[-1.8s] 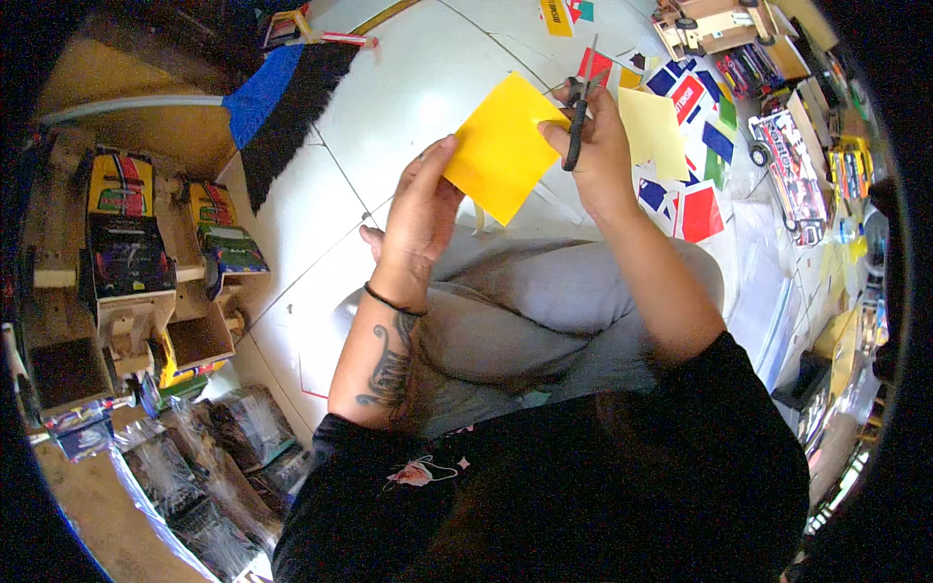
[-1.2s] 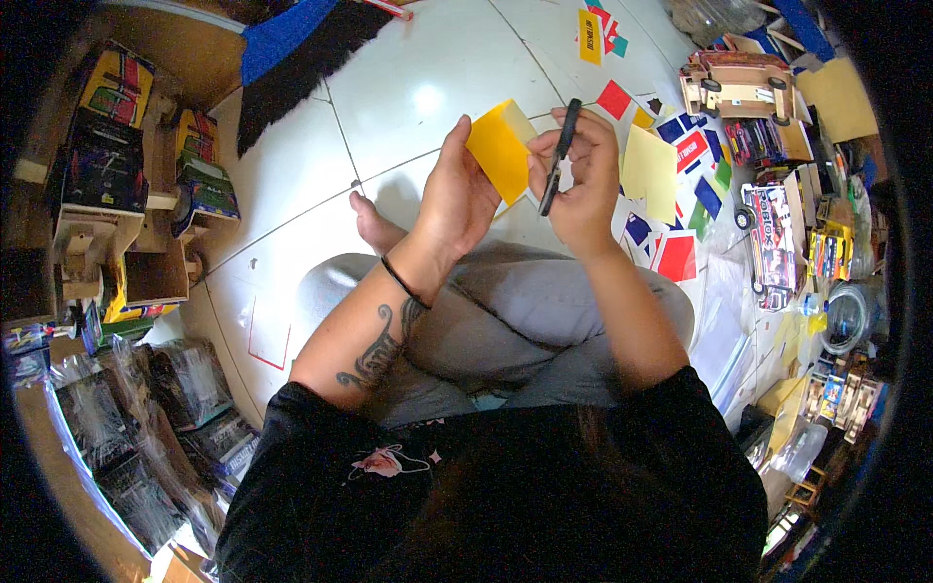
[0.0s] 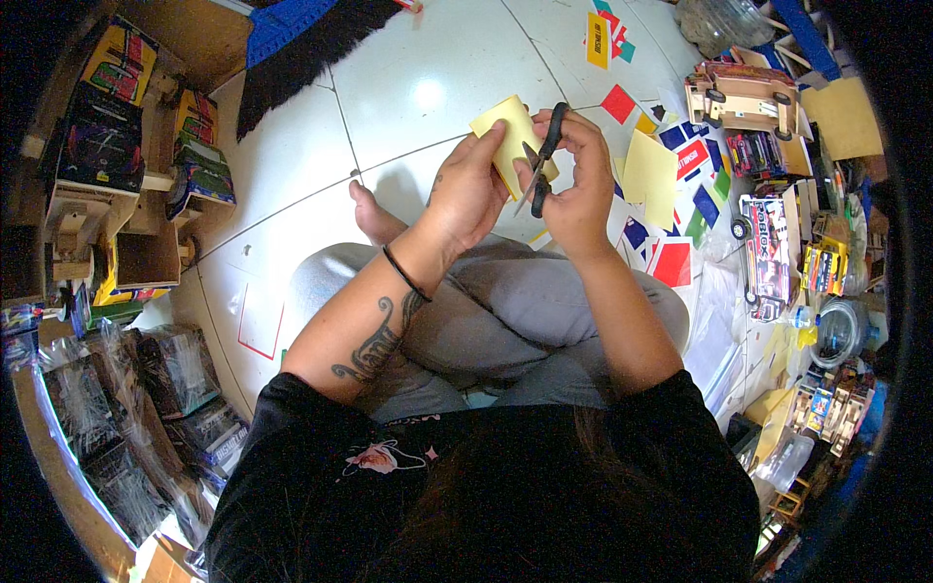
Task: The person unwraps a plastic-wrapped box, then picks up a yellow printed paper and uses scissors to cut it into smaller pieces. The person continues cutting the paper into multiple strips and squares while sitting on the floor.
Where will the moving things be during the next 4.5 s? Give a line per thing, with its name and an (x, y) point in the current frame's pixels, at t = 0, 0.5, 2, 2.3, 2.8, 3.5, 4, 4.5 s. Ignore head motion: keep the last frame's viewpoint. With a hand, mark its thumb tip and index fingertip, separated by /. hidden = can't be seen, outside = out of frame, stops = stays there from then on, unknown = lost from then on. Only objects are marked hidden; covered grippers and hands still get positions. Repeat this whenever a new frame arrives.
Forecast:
black-handled scissors: (541, 162) (556, 157) (607, 130) (595, 133) (499, 187) (508, 173) stops
yellow sticker paper: (510, 143) (512, 142) (526, 135) (515, 139) (444, 82) (473, 95) stops
left hand: (496, 120)/(518, 124) (492, 117)/(517, 118) (505, 134)/(503, 144) (490, 133)/(481, 143) (421, 85)/(414, 100) (452, 95)/(449, 105) stops
right hand: (521, 161)/(547, 123) (522, 159)/(553, 123) (562, 139)/(586, 114) (549, 143)/(566, 121) (478, 220)/(512, 220) (485, 208)/(513, 204) (486, 208)/(514, 203) (485, 206)/(520, 207)

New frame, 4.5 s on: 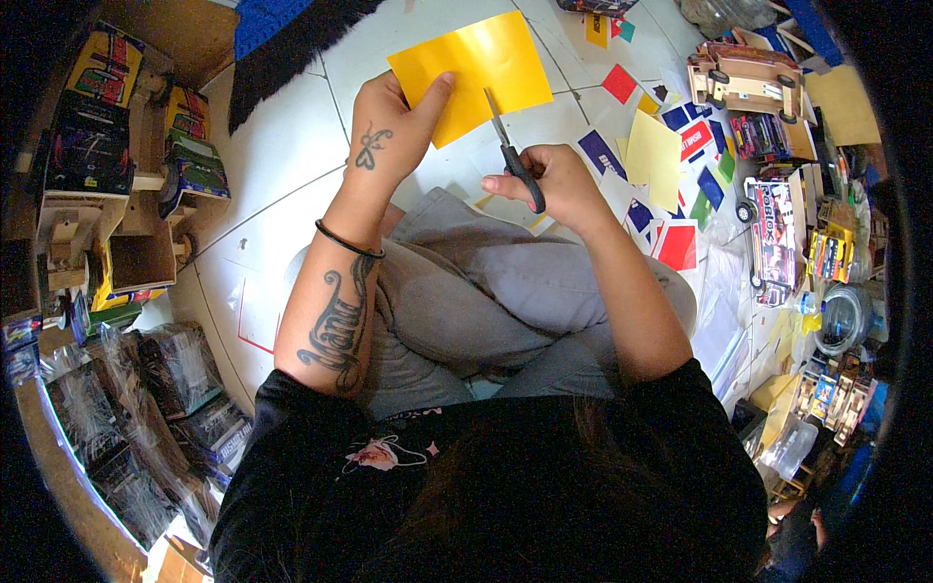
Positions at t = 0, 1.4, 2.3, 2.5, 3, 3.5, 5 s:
black-handled scissors: (509, 152) (520, 144) (535, 147) (534, 145) (537, 138) (537, 137) (619, 100)
yellow sticker paper: (471, 76) (494, 97) (502, 116) (502, 114) (501, 123) (499, 120) (446, 155)
left hand: (448, 76)/(446, 88) (472, 93)/(468, 103) (494, 110)/(492, 116) (493, 110)/(491, 116) (501, 121)/(495, 124) (500, 119)/(495, 122) (446, 175)/(420, 141)
right hand: (484, 190)/(521, 190) (486, 180)/(524, 183) (497, 170)/(507, 141) (499, 169)/(506, 139) (501, 170)/(508, 137) (505, 170)/(511, 144) (592, 92)/(595, 103)

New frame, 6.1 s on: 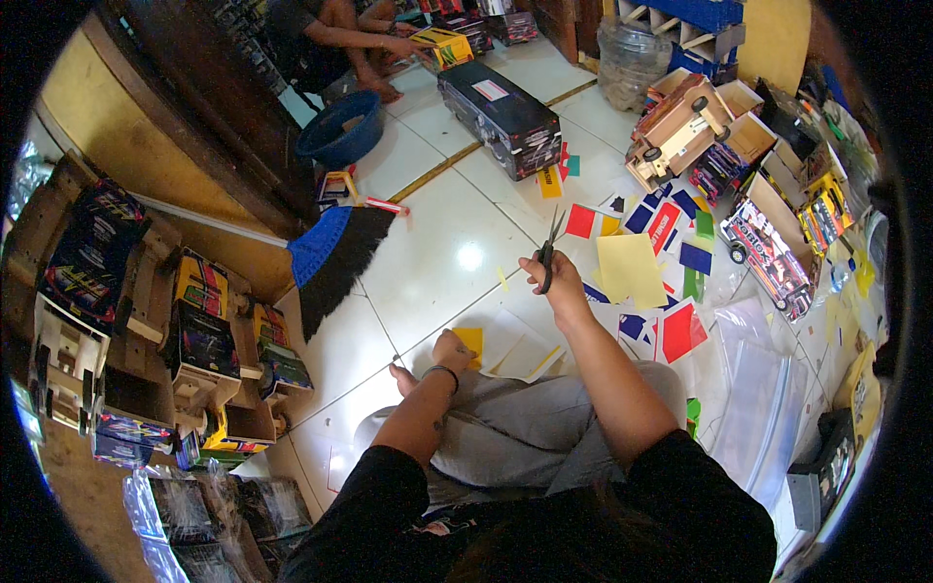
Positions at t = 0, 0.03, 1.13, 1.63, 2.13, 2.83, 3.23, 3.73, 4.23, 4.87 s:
black-handled scissors: (547, 252) (546, 247) (513, 273) (512, 276) (505, 274) stops
yellow sticker paper: (468, 345) (468, 341) (486, 294) stops
left hand: (474, 357)/(452, 337) (474, 355)/(453, 336) (491, 295)/(492, 290) stops
right hand: (522, 259)/(533, 260) (522, 258)/(533, 258) (494, 293)/(513, 270) (501, 298)/(515, 270) stops

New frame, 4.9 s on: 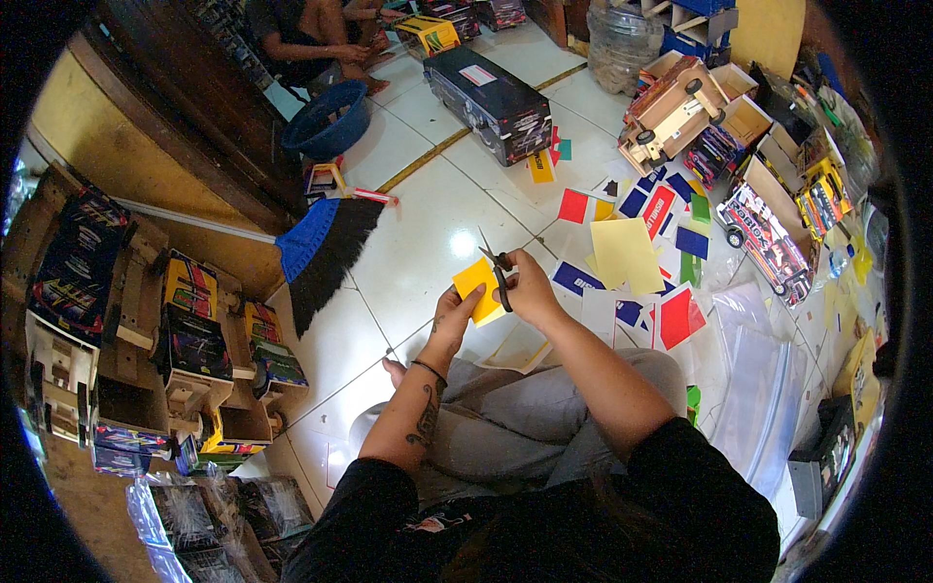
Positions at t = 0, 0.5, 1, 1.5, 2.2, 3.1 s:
black-handled scissors: (496, 267) (495, 267) (496, 266) (495, 267) (555, 259) (578, 189)
yellow sticker paper: (478, 287) (479, 287) (480, 288) (479, 287) (529, 261) (547, 162)
right hand: (493, 292)/(505, 260) (493, 292)/(505, 261) (492, 293)/(504, 261) (493, 292)/(505, 260) (543, 266)/(555, 257) (578, 202)/(590, 187)

